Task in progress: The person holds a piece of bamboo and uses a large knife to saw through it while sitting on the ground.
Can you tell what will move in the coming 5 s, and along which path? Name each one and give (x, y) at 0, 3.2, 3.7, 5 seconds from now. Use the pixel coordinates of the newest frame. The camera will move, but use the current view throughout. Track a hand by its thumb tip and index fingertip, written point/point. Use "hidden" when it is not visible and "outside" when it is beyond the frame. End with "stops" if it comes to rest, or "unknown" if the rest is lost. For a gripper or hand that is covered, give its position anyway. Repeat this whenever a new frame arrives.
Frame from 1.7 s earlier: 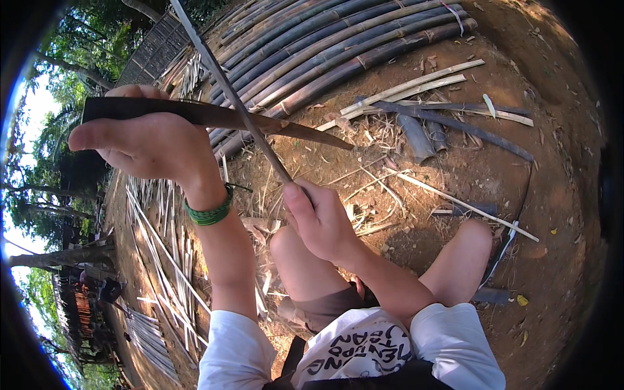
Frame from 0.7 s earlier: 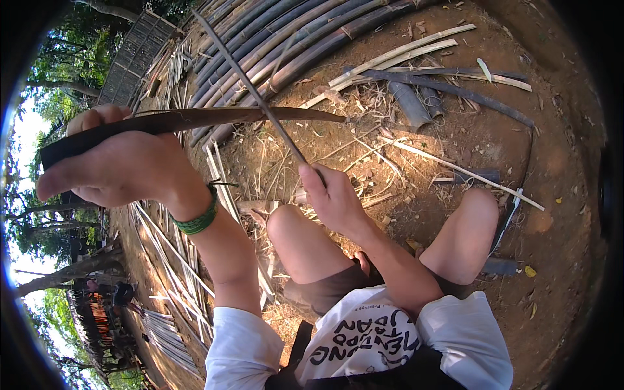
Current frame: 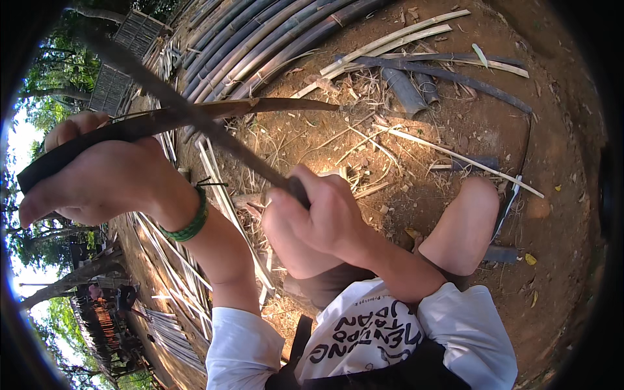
dark split bamboo slat: (219, 110) hidden (195, 73) (171, 111)
large machete knife: (203, 122) (364, 117) (354, 135) (231, 77)
right hand: (274, 191)/(297, 197) (364, 143)/(372, 165) (360, 156)/(364, 180) (278, 176)/(293, 194)

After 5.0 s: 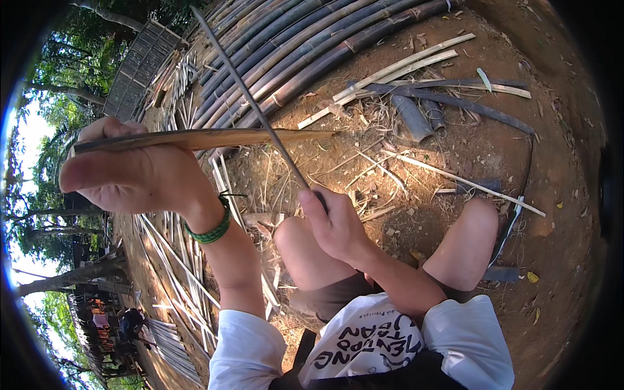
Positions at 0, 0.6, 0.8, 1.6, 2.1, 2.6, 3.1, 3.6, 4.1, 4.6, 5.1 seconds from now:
dark split bamboo slat: (210, 138) (218, 155) (223, 154) (238, 163) (244, 165) (232, 165) (227, 168) (216, 167) (202, 152) (206, 133) (210, 141)
large machete knife: (254, 106) (229, 140) (264, 134) (302, 133) (270, 136) (260, 139) (305, 136) (315, 138) (301, 139) (338, 146) (311, 142)
left hand: (74, 187)/(112, 130) (76, 238)/(97, 150) (76, 223)/(101, 147) (85, 275)/(83, 210) (84, 236)/(82, 220) (88, 202)/(84, 202) (82, 222)/(80, 212) (72, 208)/(76, 195) (67, 169)/(71, 170) (73, 142)/(74, 147) (76, 136)/(85, 131)
right hand: (295, 199)/(306, 215) (299, 212)/(313, 217) (303, 208)/(317, 218) (324, 185)/(334, 207) (312, 187)/(323, 204) (302, 194)/(315, 204) (327, 179)/(336, 199) (335, 168)/(345, 190) (327, 169)/(339, 187) (349, 166)/(360, 184) (342, 181)/(348, 186)

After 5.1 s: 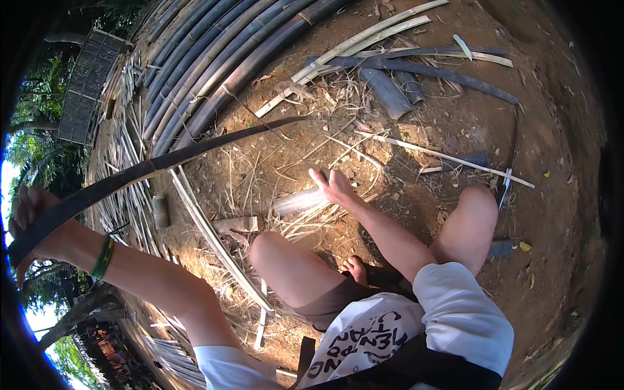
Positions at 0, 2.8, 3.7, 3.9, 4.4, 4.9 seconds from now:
dark split bamboo slat: (154, 165) hidden (153, 156) (157, 165) (174, 176) (161, 171)
large machete knife: (275, 133) (317, 141) (327, 131) (327, 132) (286, 119) (336, 136)
right hand: (317, 173)/(324, 176) (326, 163)/(338, 182) (332, 148)/(348, 163) (338, 147)/(355, 159) (333, 146)/(351, 158) (349, 149)/(363, 159)

